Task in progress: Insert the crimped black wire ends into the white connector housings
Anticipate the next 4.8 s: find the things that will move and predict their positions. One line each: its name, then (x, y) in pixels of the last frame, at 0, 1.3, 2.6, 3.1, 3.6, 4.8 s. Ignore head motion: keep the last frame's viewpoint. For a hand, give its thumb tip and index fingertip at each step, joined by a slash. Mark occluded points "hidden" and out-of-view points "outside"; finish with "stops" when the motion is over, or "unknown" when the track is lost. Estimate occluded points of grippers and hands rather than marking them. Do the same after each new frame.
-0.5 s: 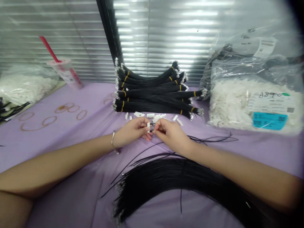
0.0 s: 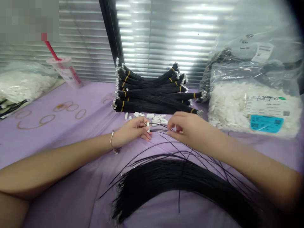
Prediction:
bunch of crimped black wires: (164, 129) (155, 130) (156, 130) (183, 141) (183, 140) (156, 131)
right hand: (167, 133)/(167, 132) (157, 133)/(160, 139) (159, 137)/(159, 136) unknown

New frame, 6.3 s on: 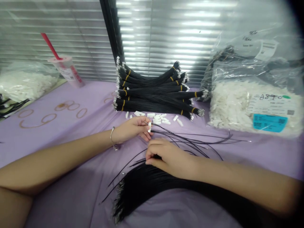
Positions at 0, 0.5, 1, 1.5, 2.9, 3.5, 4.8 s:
bunch of crimped black wires: (183, 138) (163, 133) (162, 133) (161, 133) (183, 142) (188, 146) (186, 140)
crimped black wire: (146, 160) (159, 124) (159, 124) (159, 127) (160, 127) (157, 130) hidden
right hand: (148, 161)/(150, 163) (161, 125)/(162, 128) (161, 125)/(166, 132) (164, 128)/(166, 135) (165, 127)/(167, 133) (161, 133)/(164, 139) (150, 159)/(151, 162)

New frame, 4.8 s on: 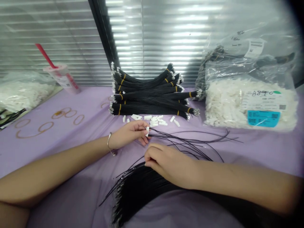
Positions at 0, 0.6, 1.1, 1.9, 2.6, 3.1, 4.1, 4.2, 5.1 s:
white connector housing: (147, 131) (146, 129) (145, 127) (145, 127) (145, 127) (147, 131) (147, 130) (146, 130) (140, 129)
bunch of crimped black wires: (183, 141) (196, 141) (167, 140) (168, 141) (167, 141) (195, 140) (197, 141) (164, 135) (168, 143)
crimped black wire: (143, 161) (154, 127) (159, 127) (159, 127) (159, 127) (153, 129) (152, 130) hidden hidden
left hand: (151, 133)/(150, 131) (150, 131)/(149, 128) (147, 128)/(148, 126) (146, 128)/(148, 126) (146, 129)/(148, 126) (151, 134)/(151, 133) (150, 131)/(150, 129) (150, 131)/(150, 129) (147, 121)/(145, 128)
right hand: (148, 163)/(149, 166) (158, 133)/(160, 134) (163, 131)/(167, 133) (164, 127)/(167, 130) (163, 128)/(166, 132) (156, 133)/(159, 137) (157, 134)/(153, 135) (164, 125)/(158, 124) (158, 131)/(158, 133)

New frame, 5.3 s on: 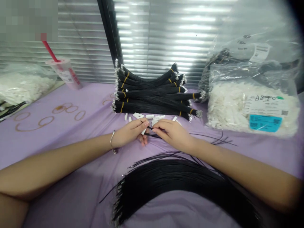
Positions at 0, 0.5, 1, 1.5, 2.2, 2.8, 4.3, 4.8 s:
bunch of crimped black wires: (195, 137) (159, 130) (158, 129) (159, 130) (158, 131) (158, 132) hidden hidden
right hand: (154, 131)/(154, 133) (163, 127)/(160, 127) (165, 130)/(162, 131) (165, 126)/(161, 126) (161, 127)/(159, 127) (157, 133)/(157, 124) (146, 190)/(147, 146) (146, 190)/(147, 147)

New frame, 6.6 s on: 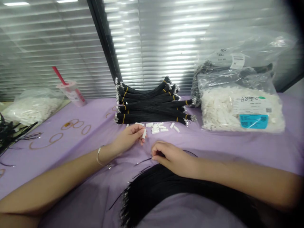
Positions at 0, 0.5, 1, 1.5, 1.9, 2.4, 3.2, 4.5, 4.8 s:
crimped black wire: (150, 159) (152, 144) (155, 139) (155, 139) (155, 139) (155, 139) (155, 140) stops
left hand: (147, 131)/(146, 135) (147, 133)/(146, 131) (144, 130)/(145, 127) (144, 131)/(145, 129) (145, 130)/(144, 129) (145, 130)/(144, 129) (145, 131)/(144, 129) (146, 131)/(145, 130) (148, 133)/(146, 132)
right hand: (154, 158)/(154, 160) (154, 144)/(155, 148) (160, 142)/(162, 144) (160, 141)/(162, 145) (160, 141)/(162, 144) (160, 140)/(162, 145) (160, 141)/(163, 145) (159, 142)/(162, 145) (158, 143)/(159, 146)

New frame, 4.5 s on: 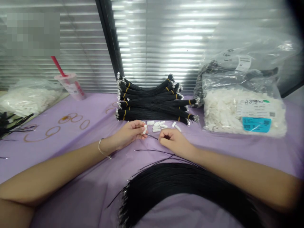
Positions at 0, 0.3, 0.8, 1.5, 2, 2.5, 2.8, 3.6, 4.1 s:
white connector housing: (145, 129) (146, 131) (146, 132) (146, 132) (147, 134) (146, 134) (147, 137) (148, 139) (148, 139)
crimped black wire: (156, 138) (155, 139) (155, 140) (154, 140) (153, 141) (153, 140) (152, 141) (152, 143) (151, 144)
left hand: (148, 129)/(146, 128) (150, 131)/(148, 130) (149, 131)/(148, 130) (149, 132)/(148, 131) (151, 134)/(148, 132) (147, 139)/(151, 132) (149, 142)/(150, 135) (150, 145)/(150, 138) (151, 144)/(150, 138)
right hand: (161, 140)/(163, 144) (160, 141)/(161, 145) (159, 142)/(160, 145) (159, 143)/(161, 146) (157, 143)/(157, 147) (156, 142)/(158, 146) (153, 143)/(154, 146) (153, 144)/(153, 148) (152, 145)/(152, 148)

